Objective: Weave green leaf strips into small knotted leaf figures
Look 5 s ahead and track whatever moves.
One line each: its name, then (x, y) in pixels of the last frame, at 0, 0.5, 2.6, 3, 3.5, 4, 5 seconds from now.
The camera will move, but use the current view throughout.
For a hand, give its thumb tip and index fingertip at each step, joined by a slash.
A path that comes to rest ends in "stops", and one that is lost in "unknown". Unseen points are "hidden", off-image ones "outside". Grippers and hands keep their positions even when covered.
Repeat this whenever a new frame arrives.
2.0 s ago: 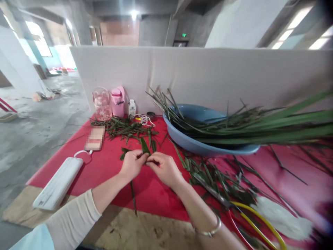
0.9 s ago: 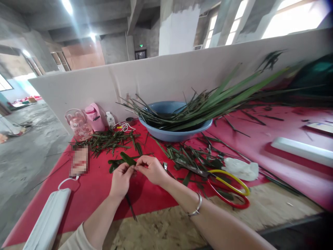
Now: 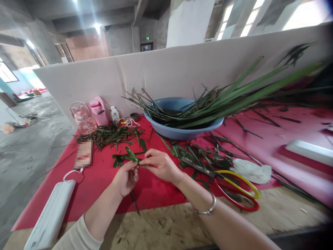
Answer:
red and yellow handled scissors: (221, 181) (221, 181) (193, 197) (199, 174) (206, 173) stops
small folded leaf piece: (134, 158) (133, 158) (136, 170) (141, 169) (137, 164) (140, 163) (141, 161)
left hand: (137, 163)/(137, 162) (137, 161)/(135, 163) (141, 164)/(141, 167) (150, 172)/(148, 169) (142, 169)/(140, 170) (146, 169)/(145, 164) (145, 166)/(143, 163)
right hand: (145, 164)/(140, 163) (143, 167)/(136, 162) (180, 187)/(185, 178) (196, 175)/(195, 173) (147, 170)/(138, 171) (145, 172)/(143, 175) (146, 166)/(150, 159)

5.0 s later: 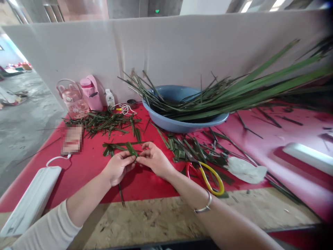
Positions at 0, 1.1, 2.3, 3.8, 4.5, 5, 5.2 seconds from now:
red and yellow handled scissors: (201, 169) (201, 169) (201, 169) (201, 169) (201, 169) (201, 169) (193, 169)
small folded leaf piece: (133, 152) (134, 156) (131, 155) (132, 156) (134, 154) (132, 157) (131, 159)
left hand: (137, 158)/(135, 154) (137, 163)/(140, 159) (133, 161)/(132, 160) (134, 161)/(132, 161) (134, 161)/(133, 157) (130, 161)/(132, 159) (130, 162)/(129, 160)
right hand: (138, 158)/(143, 150) (141, 158)/(137, 160) (140, 163)/(134, 161) (140, 162)/(135, 162) (137, 159)/(141, 154) (170, 166)/(171, 160) (199, 174)/(198, 165)

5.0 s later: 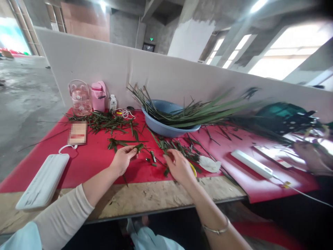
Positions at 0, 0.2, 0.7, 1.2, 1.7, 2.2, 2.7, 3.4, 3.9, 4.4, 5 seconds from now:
red and yellow handled scissors: (191, 167) (178, 163) (176, 169) (161, 170) (148, 170) (172, 160) (184, 162) stops
small folded leaf piece: (139, 147) (138, 149) (136, 143) (135, 143) (138, 146) (135, 147) (138, 148) (140, 143) (154, 136) (153, 137) (156, 136)
knotted leaf figure with long tails: (113, 144) (113, 144) (113, 144) (113, 144) (113, 144) (113, 144) (113, 144) (113, 144) (115, 142) (114, 140) (138, 138)
left hand: (140, 149)/(138, 149) (139, 150)/(136, 150) (134, 146)/(129, 142) (133, 144)/(126, 144) (136, 147)/(128, 146) (137, 147)/(134, 143) (138, 150)/(135, 147) (134, 151)/(134, 145) (115, 148)/(118, 143) (122, 139)/(113, 141) (142, 145)/(140, 141)
right hand: (165, 156)/(165, 153) (182, 165)/(182, 159) (167, 169)/(168, 164) unknown

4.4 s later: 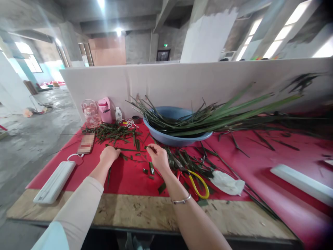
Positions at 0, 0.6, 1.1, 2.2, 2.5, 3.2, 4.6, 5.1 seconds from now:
small folded leaf piece: (147, 147) (147, 147) (143, 150) (137, 153) (138, 153) hidden hidden hidden
knotted leaf figure with long tails: (116, 150) (130, 149) (137, 154) (136, 160) (137, 161) (141, 163) (130, 154) (127, 155)
left hand: (121, 149)/(114, 151) (128, 156)/(129, 152) (138, 157)/(136, 144) (139, 157)/(139, 153) (140, 157)/(140, 155) (138, 153)/(140, 157) (125, 147)/(125, 147) (119, 148)/(118, 149)
right hand: (148, 148)/(146, 149) (148, 148)/(148, 146) (145, 149)/(145, 148) (139, 152)/(139, 153) (140, 152)/(139, 152) (139, 151)/(139, 153) (143, 149)/(142, 151) (141, 160)/(137, 159)

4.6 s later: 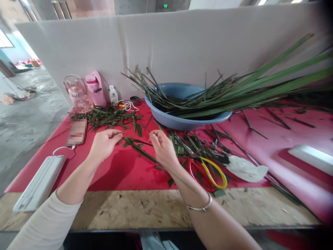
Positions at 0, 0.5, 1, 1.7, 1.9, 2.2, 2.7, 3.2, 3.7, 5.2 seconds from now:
knotted leaf figure with long tails: (132, 143) (128, 143) (131, 139) (132, 140) (131, 139) (131, 141) (130, 146) (133, 144) (129, 150) (132, 154)
left hand: (125, 135)/(125, 135) (118, 137)/(116, 138) (119, 139)/(118, 139) (118, 139)/(116, 139) (118, 140)/(116, 139) (118, 140)/(117, 139) (119, 141)/(119, 140) (121, 142)/(122, 138) (121, 144)/(121, 141) (118, 148)/(122, 148)
right hand: (149, 136)/(147, 138) (146, 149)/(140, 149) (151, 140)/(152, 141) (140, 145)/(137, 145) (139, 145)/(139, 145) (138, 147)/(143, 152) (134, 152)/(135, 155) (138, 149)/(144, 152) (131, 153)/(132, 152) (139, 155)/(139, 155)

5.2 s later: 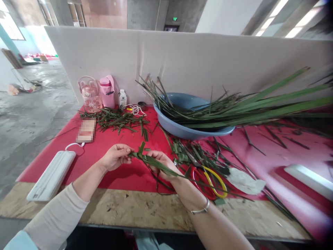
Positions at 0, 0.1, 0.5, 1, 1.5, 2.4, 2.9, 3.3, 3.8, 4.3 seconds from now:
left hand: (130, 150)/(132, 150) (130, 150)/(132, 150) (129, 148)/(130, 150) (132, 148)/(131, 139) (134, 148)/(132, 141) (134, 151)/(135, 151) (129, 146)/(135, 142) (140, 155)/(143, 151) (132, 147)/(134, 139) (132, 144)/(132, 145)
right hand: (149, 159)/(148, 158) (149, 159)/(148, 159) (146, 160)/(146, 160) (144, 156)/(142, 157) (145, 156)/(143, 156) (147, 158)/(146, 158) (146, 156)/(148, 159) (147, 154)/(148, 166) (146, 157)/(152, 166) (141, 161)/(145, 158)

